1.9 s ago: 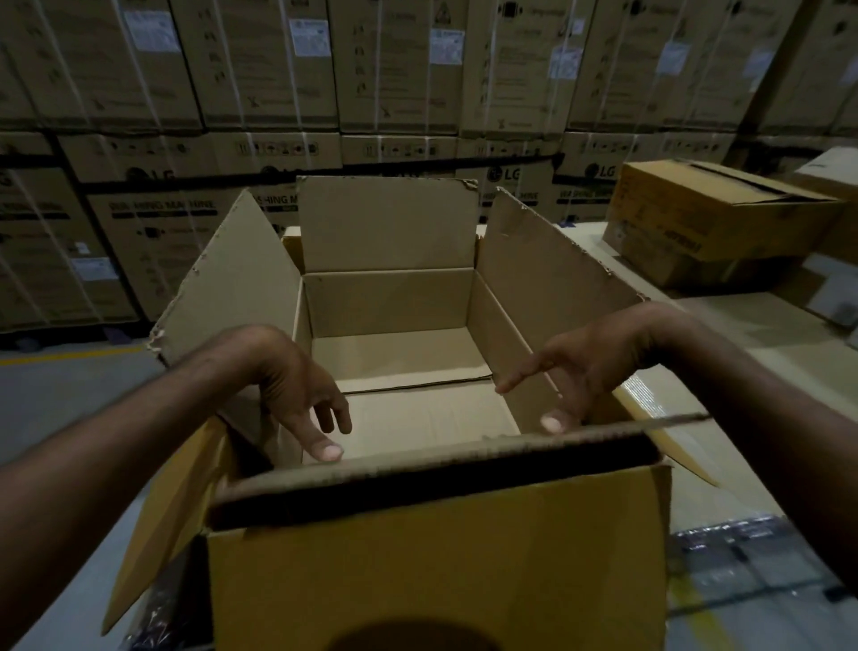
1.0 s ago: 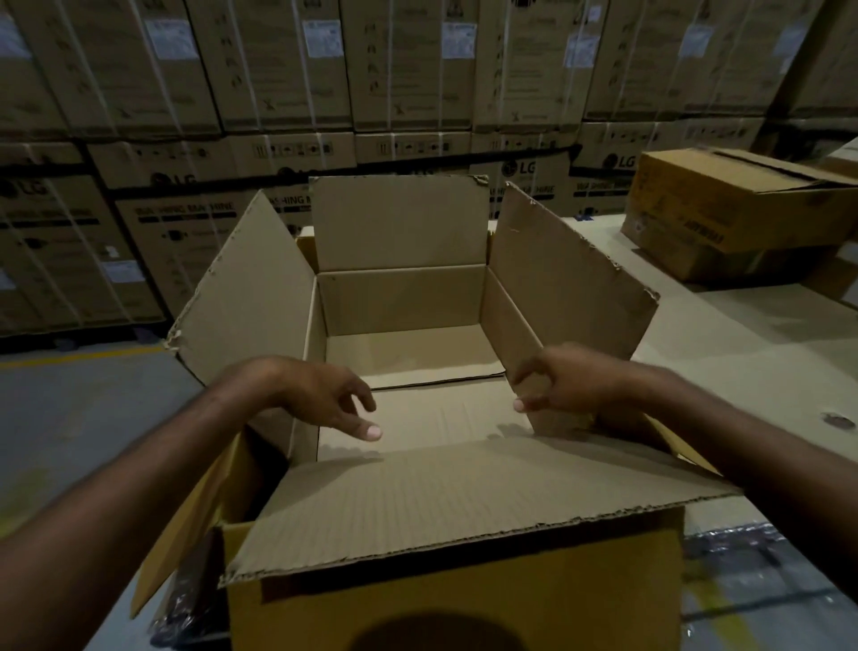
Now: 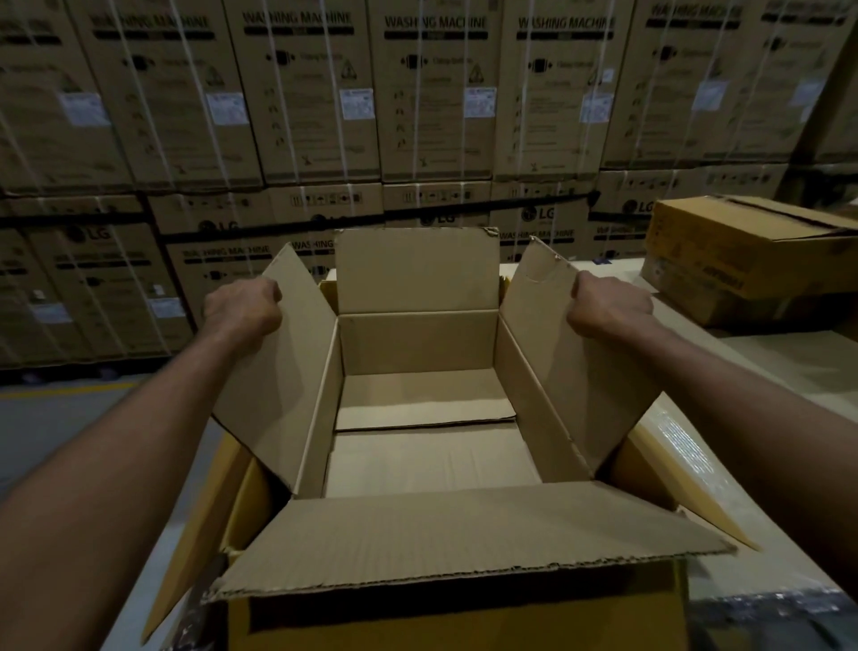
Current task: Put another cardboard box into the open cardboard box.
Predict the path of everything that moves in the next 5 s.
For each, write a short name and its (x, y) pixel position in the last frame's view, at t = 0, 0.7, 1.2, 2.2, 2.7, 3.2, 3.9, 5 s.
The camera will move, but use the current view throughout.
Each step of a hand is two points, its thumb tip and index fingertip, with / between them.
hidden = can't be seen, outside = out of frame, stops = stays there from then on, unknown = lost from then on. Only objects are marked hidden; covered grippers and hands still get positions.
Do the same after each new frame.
left hand: (275, 303)/(272, 294) (273, 300)/(274, 291) (310, 297)/(314, 277) (409, 325)/(402, 306) (446, 333)/(440, 314) (404, 321)/(395, 304) (282, 320)/(276, 305) (329, 316)/(333, 303)
right hand: (579, 304)/(580, 287) (572, 311)/(576, 294) (528, 310)/(519, 294) (560, 325)/(569, 303) (573, 315)/(586, 292) (493, 319)/(494, 300) (543, 312)/(558, 292) (505, 330)/(504, 310)

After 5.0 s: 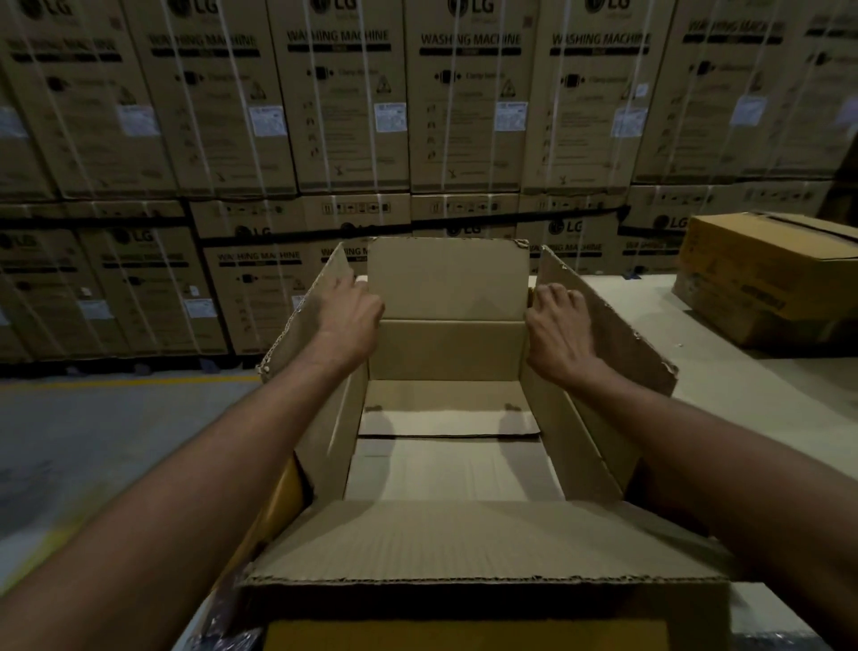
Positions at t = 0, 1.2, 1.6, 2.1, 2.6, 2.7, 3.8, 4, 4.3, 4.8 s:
left hand: (365, 320)/(368, 308) (515, 380)/(513, 350) (530, 383)/(526, 357) (423, 344)/(423, 334) (325, 312)/(317, 295) (325, 311)/(317, 295) (325, 330)/(311, 304) (341, 332)/(334, 305) (378, 357)/(375, 343) (444, 365)/(435, 337)
right hand: (537, 341)/(536, 321) (590, 323)/(607, 299) (592, 333)/(612, 309) (558, 359)/(562, 337) (567, 336)/(584, 306) (569, 330)/(581, 307) (577, 334)/(590, 298) (557, 332)/(560, 308) (527, 372)/(516, 355) (519, 362)/(509, 341)

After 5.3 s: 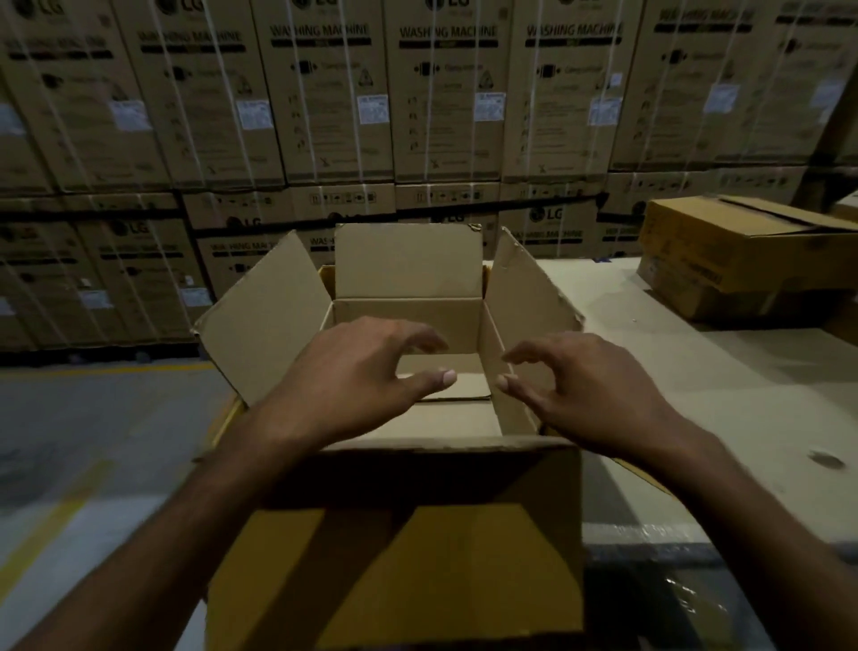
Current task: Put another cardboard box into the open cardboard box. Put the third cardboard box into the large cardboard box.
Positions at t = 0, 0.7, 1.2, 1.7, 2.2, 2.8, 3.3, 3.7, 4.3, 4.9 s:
yellow Eveready cardboard box: (748, 244) (748, 244) (748, 244) (748, 244) (748, 244) (748, 244) (748, 244) (741, 248) (711, 250) (728, 276)
left hand: (470, 369)/(456, 333) outside/(832, 509) outside outside outside outside outside (804, 222)/(770, 220) (755, 235)/(719, 228) (787, 284)/(744, 279)
right hand: (502, 379)/(505, 355) outside outside outside outside outside outside outside (828, 232)/(856, 222) outside

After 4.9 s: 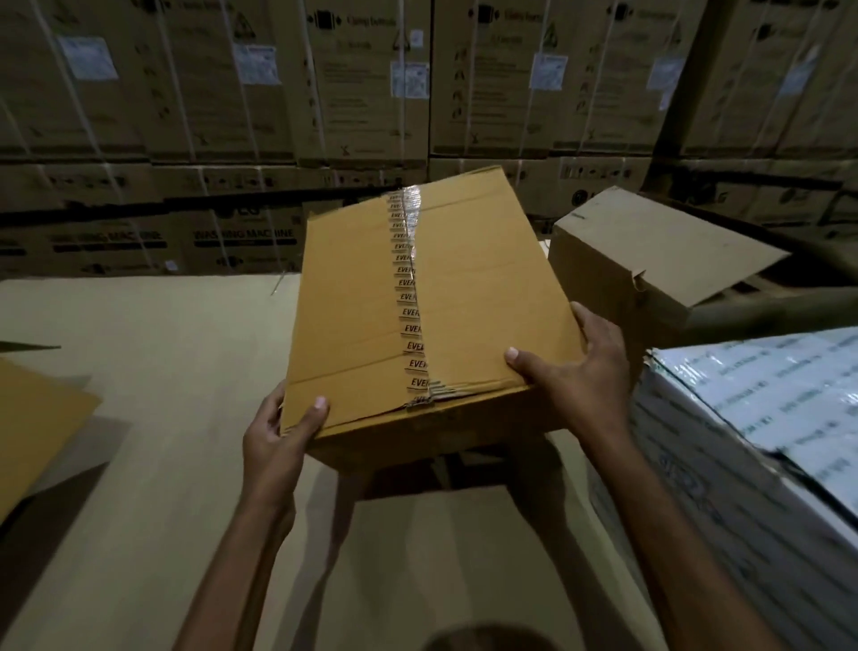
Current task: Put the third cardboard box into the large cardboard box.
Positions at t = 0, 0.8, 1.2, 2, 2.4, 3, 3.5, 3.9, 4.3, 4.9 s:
yellow Eveready cardboard box: (429, 322) (407, 432) (375, 427) outside hidden hidden outside outside outside outside
left hand: (325, 398)/(298, 376) (222, 515)/(190, 471) outside unknown
right hand: (513, 348)/(576, 300) (546, 486)/(588, 425) outside/(680, 526) unknown

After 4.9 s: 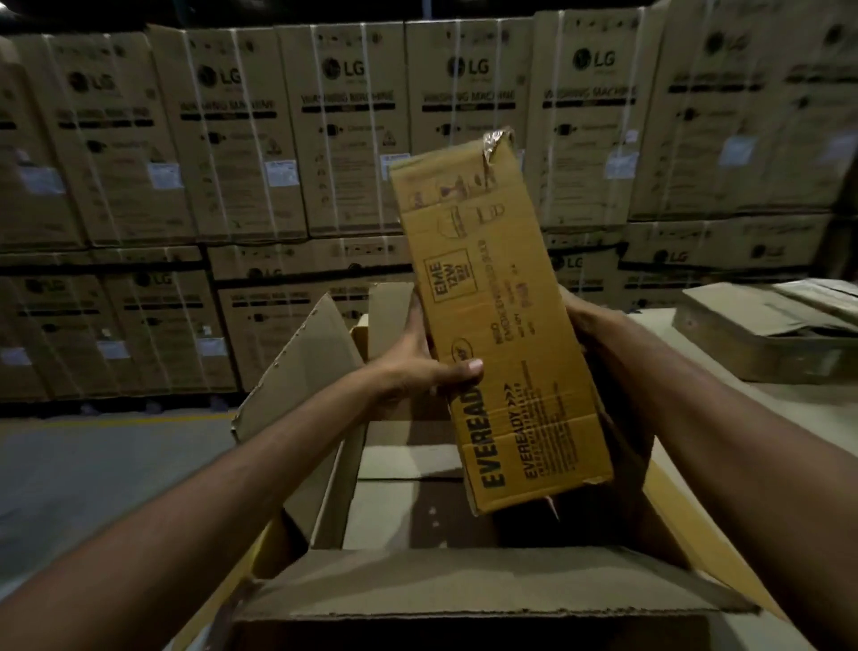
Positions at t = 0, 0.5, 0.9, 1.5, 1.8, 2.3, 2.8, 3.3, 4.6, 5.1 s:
yellow Eveready cardboard box: (503, 329) (425, 381) (419, 412) (435, 412) (441, 409) (441, 400) (421, 335) (423, 333) (452, 405) (447, 429)
left hand: (480, 369)/(434, 283) (429, 469)/(415, 478) (395, 304)/(392, 311) (409, 321)/(387, 305) (406, 309)/(399, 282) (399, 283)/(389, 256) (437, 315)/(417, 264) (417, 332)/(370, 269) (388, 341)/(379, 330) (403, 390)/(387, 371)
right hand: (505, 299)/(513, 318) (425, 296)/(433, 335) (459, 392)/(484, 398) (485, 379)/(494, 360) (497, 380)/(494, 374) (512, 347)/(510, 353) (509, 331)/(516, 351) (499, 346)/(537, 333) (524, 352)/(553, 349) (509, 388)/(540, 381)

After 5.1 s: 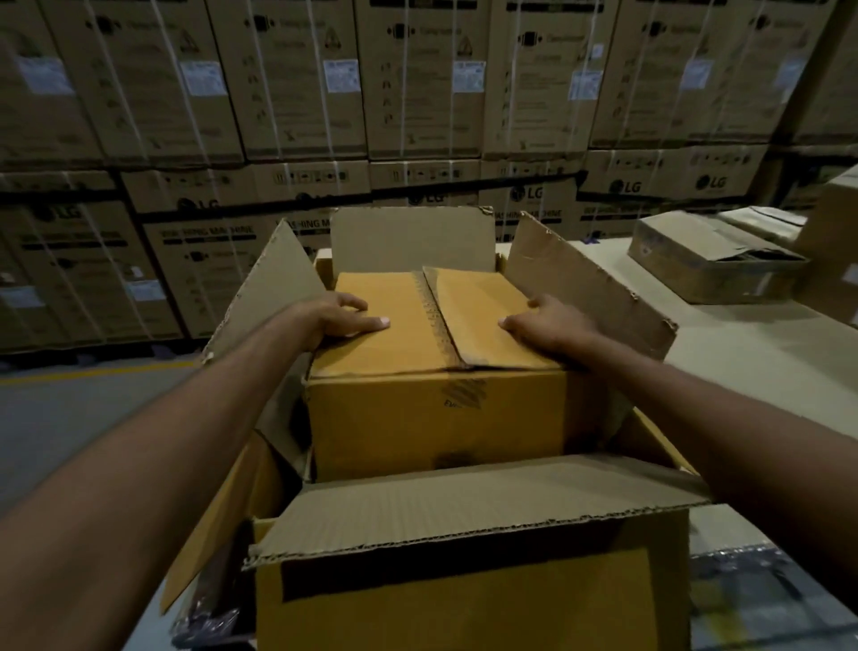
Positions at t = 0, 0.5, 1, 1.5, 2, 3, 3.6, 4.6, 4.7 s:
yellow Eveready cardboard box: (436, 360) (438, 383) (441, 380) (445, 382) (441, 380) (432, 379) (445, 376) (449, 380) (451, 380)
left hand: (389, 322)/(367, 303) (385, 399)/(372, 353) (405, 405)/(401, 368) (499, 360)/(515, 332) (517, 402)/(523, 387) (330, 384)/(338, 369) (503, 351)/(522, 310) (436, 321)/(416, 344) (441, 316)/(416, 349)
right hand: (499, 315)/(526, 308) (485, 383)/(505, 354) (459, 380)/(470, 355) (493, 309)/(490, 289) (520, 333)/(522, 320) (415, 374)/(409, 371) (530, 307)/(529, 298) (498, 313)/(513, 326) (520, 337)/(531, 348)

